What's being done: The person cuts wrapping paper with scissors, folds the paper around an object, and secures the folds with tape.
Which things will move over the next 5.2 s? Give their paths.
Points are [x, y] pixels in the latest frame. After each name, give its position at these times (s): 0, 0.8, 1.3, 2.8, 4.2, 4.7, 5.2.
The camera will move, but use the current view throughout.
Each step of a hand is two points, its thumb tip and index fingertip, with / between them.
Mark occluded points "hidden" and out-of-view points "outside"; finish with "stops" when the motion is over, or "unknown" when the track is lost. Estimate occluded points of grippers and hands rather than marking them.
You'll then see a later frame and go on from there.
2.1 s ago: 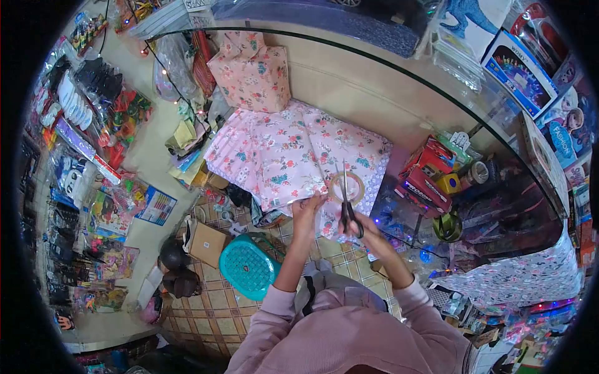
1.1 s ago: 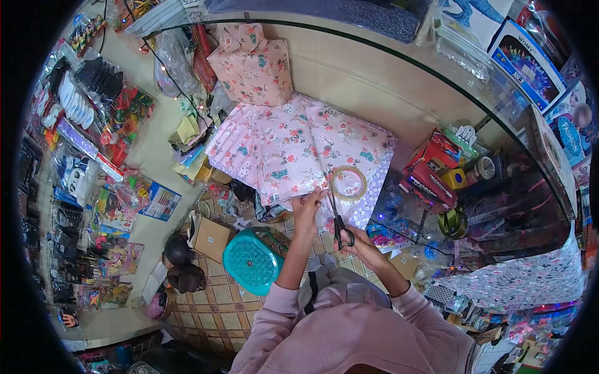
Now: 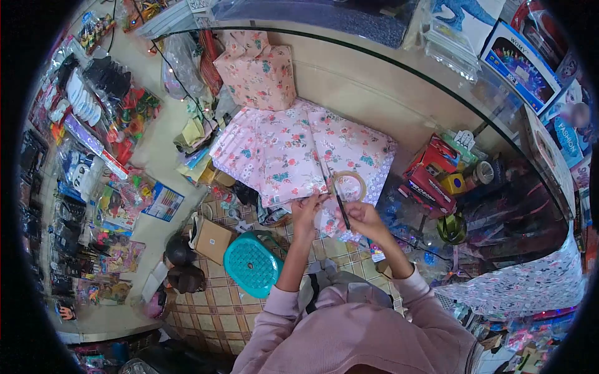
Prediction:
black-handled scissors: [340, 202] [333, 146] stops
flat parcel in pink floral paper: [291, 159] [286, 162] [283, 161] [229, 210] [273, 190] stops
left hand: [318, 193]/[311, 188] [260, 215]/[253, 200] [263, 203]/[266, 193] [208, 159]/[213, 164] [250, 150]/[258, 150] stops
right hand: [339, 214]/[339, 212] [290, 208]/[281, 184] [279, 208]/[268, 189] [234, 176]/[239, 170] [259, 148]/[258, 142] [265, 155]/[259, 145] [268, 155]/[260, 146]

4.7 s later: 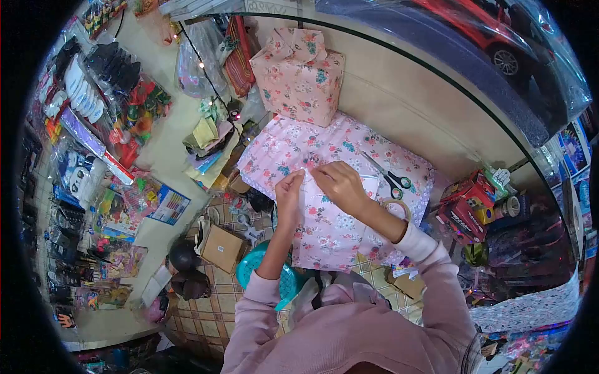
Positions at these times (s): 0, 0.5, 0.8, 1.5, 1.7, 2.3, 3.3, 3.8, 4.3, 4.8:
left hand: [301, 173]/[307, 172] [301, 172]/[307, 172] [305, 171]/[311, 174] [299, 169]/[308, 174] [298, 170]/[307, 174] [301, 168]/[307, 171] [322, 169]/[324, 164] [324, 168]/[325, 159] [323, 175]/[326, 160] [323, 174]/[327, 161]
right hand: [321, 183]/[315, 171] [324, 182]/[316, 172] [323, 183]/[316, 175] [340, 175]/[339, 167] [341, 174]/[339, 168] [343, 174]/[338, 167] [346, 174]/[336, 168] [346, 175]/[335, 168] [342, 178]/[333, 172] [357, 178]/[354, 165]

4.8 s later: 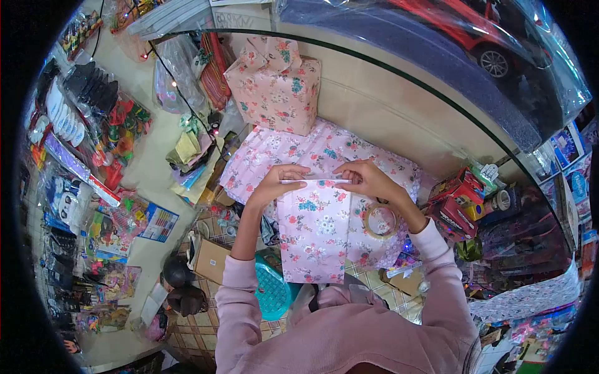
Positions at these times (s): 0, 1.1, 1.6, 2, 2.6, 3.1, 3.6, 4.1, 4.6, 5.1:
flat parcel in pink floral paper: [314, 229] [297, 198] [303, 189] [302, 187] [299, 189] [297, 187] [296, 185] [295, 184] [292, 182] [289, 181]
left hand: [305, 185]/[308, 172] [321, 228]/[332, 204] [299, 228]/[311, 212] [337, 244]/[328, 228] [331, 240]/[325, 233] [327, 237]/[325, 234] [326, 234]/[322, 232] [323, 234]/[316, 235] stops
right hand: [340, 187]/[336, 174] [357, 210]/[364, 191] [352, 237]/[343, 223] [345, 228]/[338, 223] [339, 226]/[337, 224] [334, 226]/[336, 224] [335, 227]/[335, 224] [334, 227]/[334, 222] [333, 226]/[335, 218] [335, 220]/[333, 216]

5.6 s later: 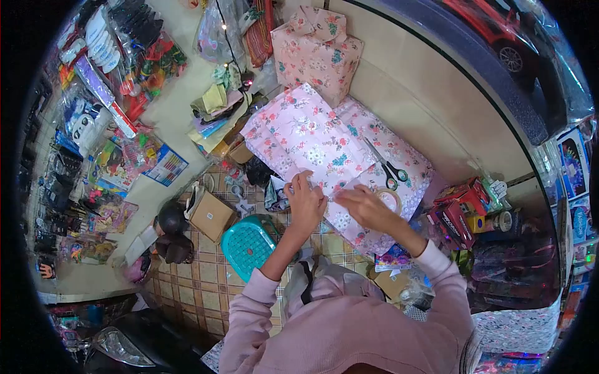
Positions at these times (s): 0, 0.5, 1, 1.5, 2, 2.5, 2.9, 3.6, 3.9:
flat parcel in pink floral paper: [311, 141] [309, 140] [309, 143] [304, 145] [243, 173] [252, 186] [285, 183] [305, 177] [320, 172]
left hand: [324, 200]/[320, 196] [323, 200]/[317, 178] [322, 200]/[315, 182] [289, 174]/[288, 164] [244, 193]/[257, 174] [217, 203]/[239, 184] [269, 197]/[264, 182] [281, 192]/[278, 178] [296, 208]/[293, 188]
right hand: [350, 208]/[337, 200] [357, 202]/[345, 187] [367, 187]/[360, 176] [344, 146]/[351, 135] [280, 233]/[272, 201] [302, 197]/[315, 157] [309, 192]/[307, 185] [321, 192]/[322, 186] [333, 183]/[345, 174]

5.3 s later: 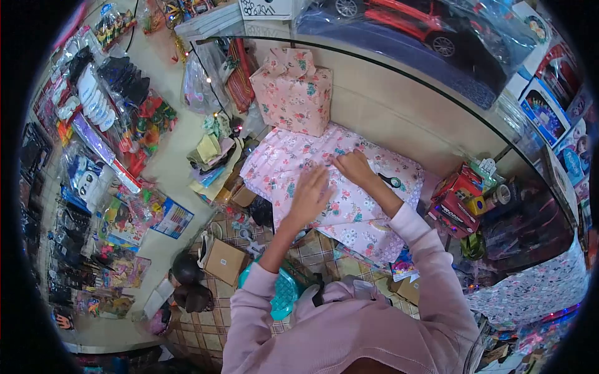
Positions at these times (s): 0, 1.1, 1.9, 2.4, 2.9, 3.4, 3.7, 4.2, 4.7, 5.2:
flat parcel in pink floral paper: [328, 196] [322, 199] [321, 199] [321, 198] [324, 196] [309, 206] [307, 214] [312, 227] [326, 205] [314, 205]
left hand: [331, 190]/[326, 169] [315, 186]/[295, 169] [330, 195]/[323, 175] [296, 182]/[282, 166] [266, 201]/[270, 195] [241, 208]/[254, 214] [239, 209]/[250, 218] [244, 211]/[253, 213] [263, 209]/[271, 204] [256, 205]/[256, 199]
right hand: [333, 160]/[342, 164] [336, 190]/[345, 172] [333, 197]/[335, 174] [344, 189]/[353, 168] [373, 183]/[376, 173] [365, 182]/[361, 186] [361, 185]/[358, 192] [366, 196]/[362, 199] [381, 188]/[376, 187] [357, 208]/[366, 184]

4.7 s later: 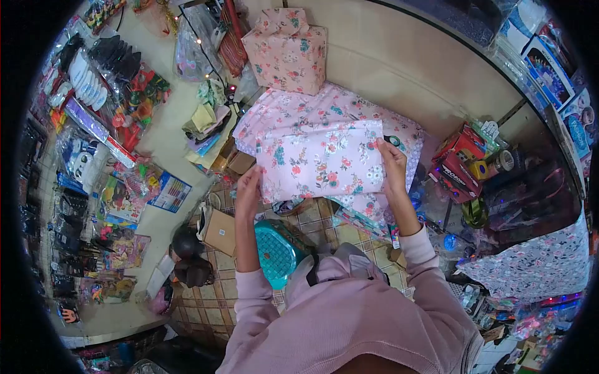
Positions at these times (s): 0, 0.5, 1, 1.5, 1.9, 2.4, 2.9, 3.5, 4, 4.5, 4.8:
flat parcel in pink floral paper: [322, 161] [309, 161] [312, 146] [320, 145] [322, 149] [316, 150] [315, 151] [312, 148] [313, 141] [302, 138] [301, 138]
left hand: [256, 167]/[265, 162] [249, 164]/[249, 158] [282, 121]/[272, 103] [321, 173]/[316, 150] [320, 189]/[300, 172] [330, 200]/[313, 193] [333, 199]/[310, 194] [316, 193]/[286, 187] [305, 152]/[297, 136] [315, 128]/[308, 115] [316, 129]/[308, 116]
right hand: [380, 143]/[375, 142] [355, 163]/[364, 139] [335, 180]/[346, 149] [329, 187]/[337, 159] [360, 213]/[361, 181] [362, 217]/[366, 186] [362, 194]/[355, 177] [349, 184]/[341, 167] [341, 177]/[335, 168] [316, 151]/[321, 127] [321, 155]/[332, 130]

